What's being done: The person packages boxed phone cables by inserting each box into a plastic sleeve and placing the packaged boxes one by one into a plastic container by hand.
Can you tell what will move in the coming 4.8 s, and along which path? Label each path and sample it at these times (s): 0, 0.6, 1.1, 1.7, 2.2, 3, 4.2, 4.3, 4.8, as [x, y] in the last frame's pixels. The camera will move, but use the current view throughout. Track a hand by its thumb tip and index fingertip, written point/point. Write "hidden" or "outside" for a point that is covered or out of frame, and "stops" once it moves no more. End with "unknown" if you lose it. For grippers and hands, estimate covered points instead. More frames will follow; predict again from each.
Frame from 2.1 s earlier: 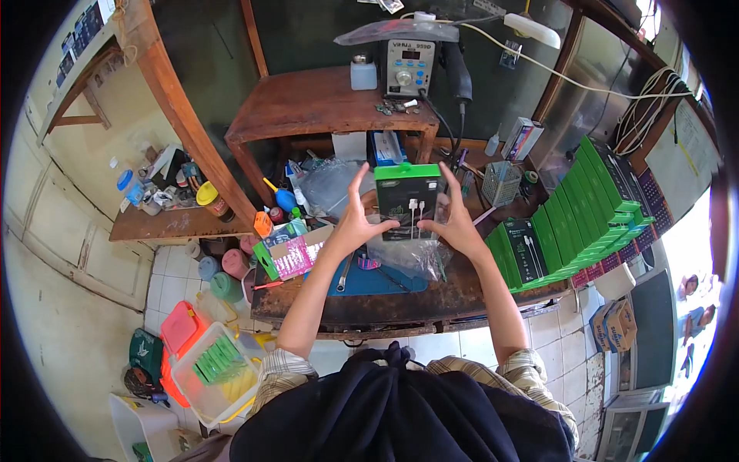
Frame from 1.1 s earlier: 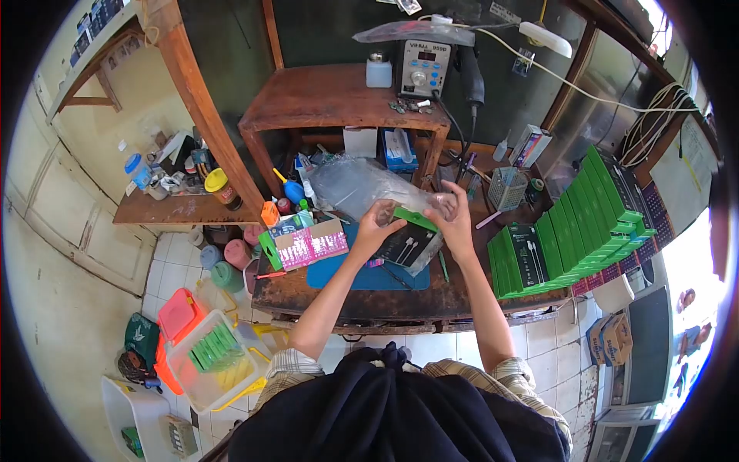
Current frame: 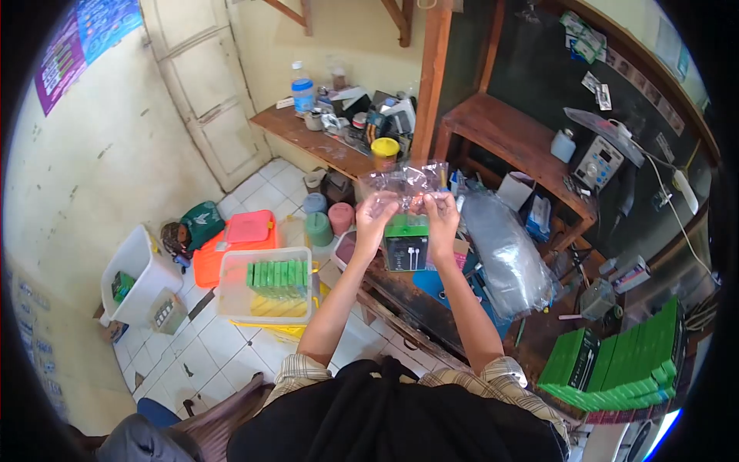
green and black cable box: [405, 245] [386, 248] [365, 245] [374, 247] [370, 248] [373, 247] [221, 285] [223, 282] [231, 273]
clear plastic sleeve: [405, 208] [385, 208] [360, 208] [372, 230] [368, 239] [373, 247] [221, 286] [223, 284] [229, 274]
left hand: [396, 205]/[393, 197] [370, 217]/[368, 218] [339, 213]/[340, 214] [345, 215]/[344, 227] [359, 235]/[352, 207] [369, 249]/[360, 236] [205, 288]/[206, 284] [205, 285]/[206, 281] [221, 277]/[223, 275]
right hand: [427, 195]/[429, 199] [405, 210]/[407, 212] [385, 206]/[386, 210] [396, 219]/[397, 227] [393, 233]/[391, 239] [378, 243]/[388, 228] [212, 265]/[221, 243] [218, 268]/[224, 250] [231, 280]/[239, 273]

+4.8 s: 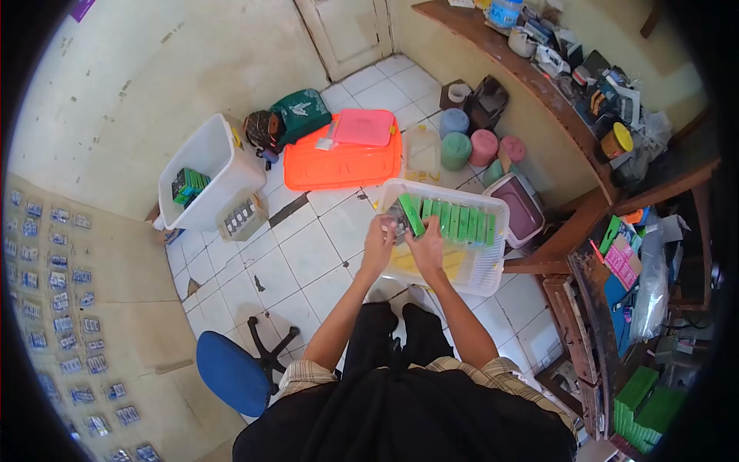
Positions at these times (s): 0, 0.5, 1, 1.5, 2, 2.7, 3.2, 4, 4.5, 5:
green and black cable box: [646, 398] [646, 398] [646, 398] [646, 398] [646, 398] [646, 398] [646, 398] [647, 394] [639, 338] [605, 271]
left hand: [395, 225]/[391, 219] [405, 218]/[398, 205] [412, 221]/[407, 205] [418, 228]/[409, 202] [479, 309]/[487, 302] [459, 336]/[461, 332] [631, 389]/[632, 389] [652, 378]/[657, 367] [636, 331]/[637, 314] [597, 275]/[594, 259]
right hand: [408, 231]/[425, 223] [401, 228]/[412, 222] [408, 232]/[418, 218] [419, 237]/[424, 222] [482, 318]/[484, 309] [487, 389]/[486, 388] [632, 411]/[639, 410] [634, 406]/[646, 403] [626, 366]/[649, 352] [600, 301]/[619, 278]

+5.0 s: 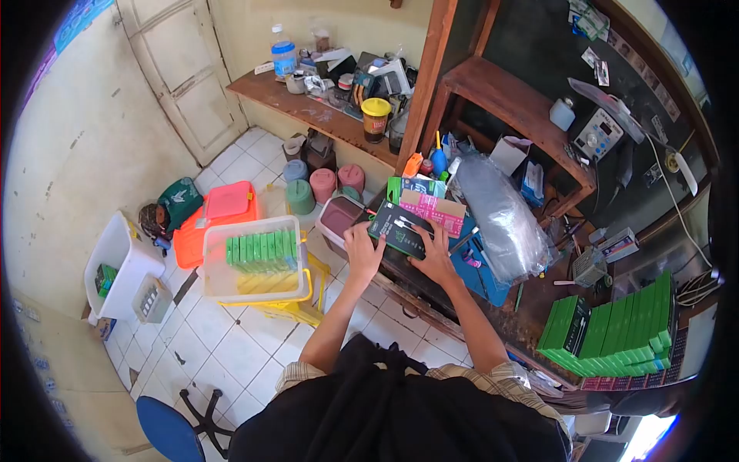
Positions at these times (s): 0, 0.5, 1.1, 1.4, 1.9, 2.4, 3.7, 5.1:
clear plastic sleeve: hidden hidden [505, 237] [519, 231] [508, 240] [378, 260] [395, 281] [375, 281]
left hand: [382, 236]/[369, 223] [454, 229]/[443, 202] [496, 266]/[500, 246] [515, 249]/[517, 237] [488, 227]/[478, 231] [360, 270]/[339, 247] [412, 251]/[400, 249] [384, 252]/[379, 243]
right hand: [412, 259]/[416, 227] [479, 244]/[496, 224] [504, 257]/[507, 252] [527, 243]/[527, 239] [527, 238]/[536, 219] [413, 233]/[415, 221] [430, 242]/[426, 235] [409, 255]/[421, 215]

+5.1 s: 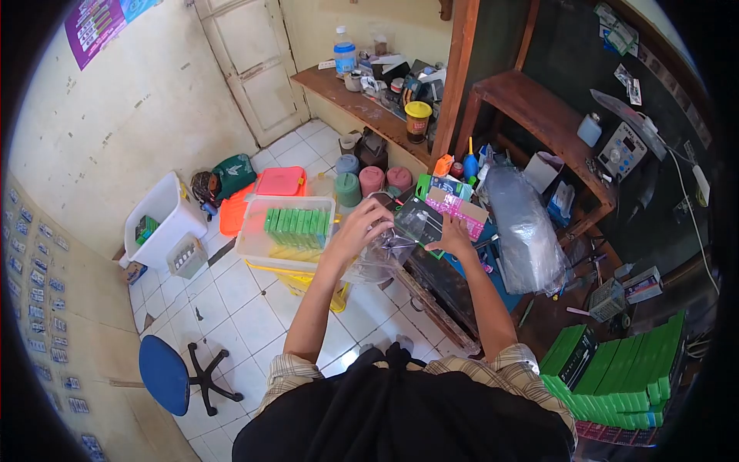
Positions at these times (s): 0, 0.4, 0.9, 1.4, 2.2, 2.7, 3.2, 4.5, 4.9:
green and black cable box: [423, 224] [446, 197] [488, 172] [458, 190] [473, 196] [465, 199] [459, 184] [457, 207] [445, 225]
clear plastic sleeve: [379, 252] [391, 246] [404, 254] [383, 254] [414, 263] [409, 261] [416, 255] [432, 272] [430, 270]
left hand: [391, 227]/[389, 219] [397, 223]/[393, 217] [414, 231]/[414, 224] [402, 230]/[400, 219] [416, 232]/[417, 226] [423, 231]/[415, 211] [426, 218]/[409, 172] [439, 233]/[438, 162] [440, 219]/[435, 194]
right hand: [426, 248]/[444, 213] [455, 215]/[463, 206] [466, 191]/[459, 181] [444, 222]/[443, 208] [467, 230]/[468, 216] [457, 231]/[465, 211] [460, 230]/[479, 189] [470, 231]/[496, 176] [472, 224]/[472, 199]

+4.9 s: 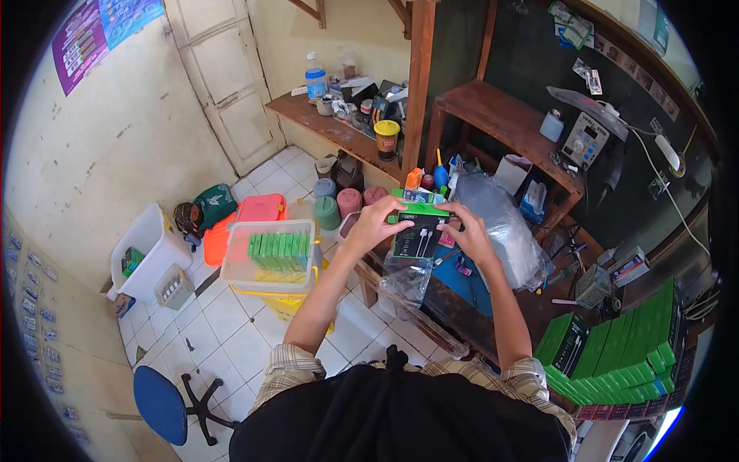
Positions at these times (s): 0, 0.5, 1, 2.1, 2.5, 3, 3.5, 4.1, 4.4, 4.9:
green and black cable box: [417, 231] [418, 241] [418, 238] [418, 239] [420, 230] [418, 221] [428, 230] [423, 239] [435, 240] [430, 241]
clear plastic sleeve: [406, 275] [416, 279] [413, 274] [415, 274] [414, 264] [405, 248] [424, 248] [427, 220] [433, 211] [428, 192]
left hand: [411, 226]/[404, 204] [412, 233]/[404, 225] [408, 225]/[404, 209] [404, 230]/[401, 220] [408, 213]/[398, 205] [412, 192]/[403, 188] [412, 205]/[406, 197] [413, 191]/[417, 193] [424, 212]/[423, 207] [406, 190]/[408, 195]
right hand: [442, 228]/[440, 204] [439, 228]/[441, 224] [443, 230]/[443, 226] [441, 231]/[442, 226] [449, 216]/[450, 210] [447, 202]/[455, 182] [454, 194]/[451, 199] [441, 213]/[444, 206] [456, 194]/[452, 199] [453, 198]/[450, 204]

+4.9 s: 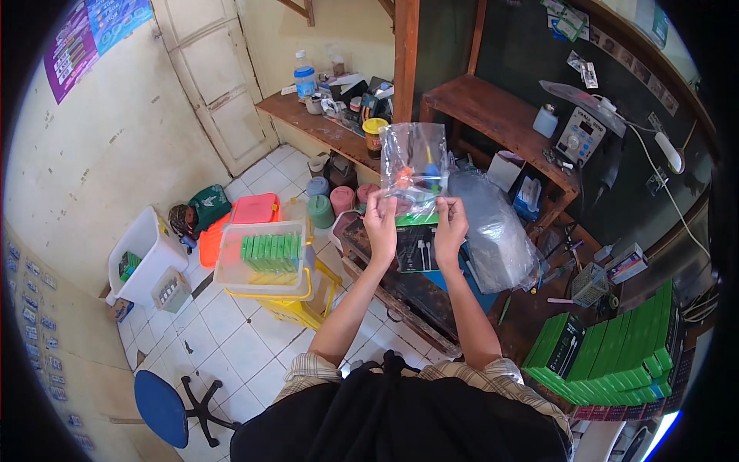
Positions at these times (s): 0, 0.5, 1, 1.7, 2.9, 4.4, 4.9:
green and black cable box: [417, 244] [410, 241] [408, 243] [410, 244] [409, 233] [199, 264] [234, 222]
clear plastic sleeve: [415, 194] [408, 192] [409, 201] [408, 226] [409, 233] [200, 266] [233, 224]
left hand: [391, 193]/[393, 197] [386, 202]/[384, 211] [388, 209]/[379, 218] [386, 221]/[380, 232] [407, 244]/[393, 226] [188, 271]/[195, 270] [212, 250]/[211, 248]
right hand: [441, 199]/[439, 205] [431, 199]/[428, 205] [433, 206]/[433, 209] [427, 220]/[427, 227] [414, 238]/[419, 227] [197, 255]/[204, 235] [233, 224]/[247, 219]

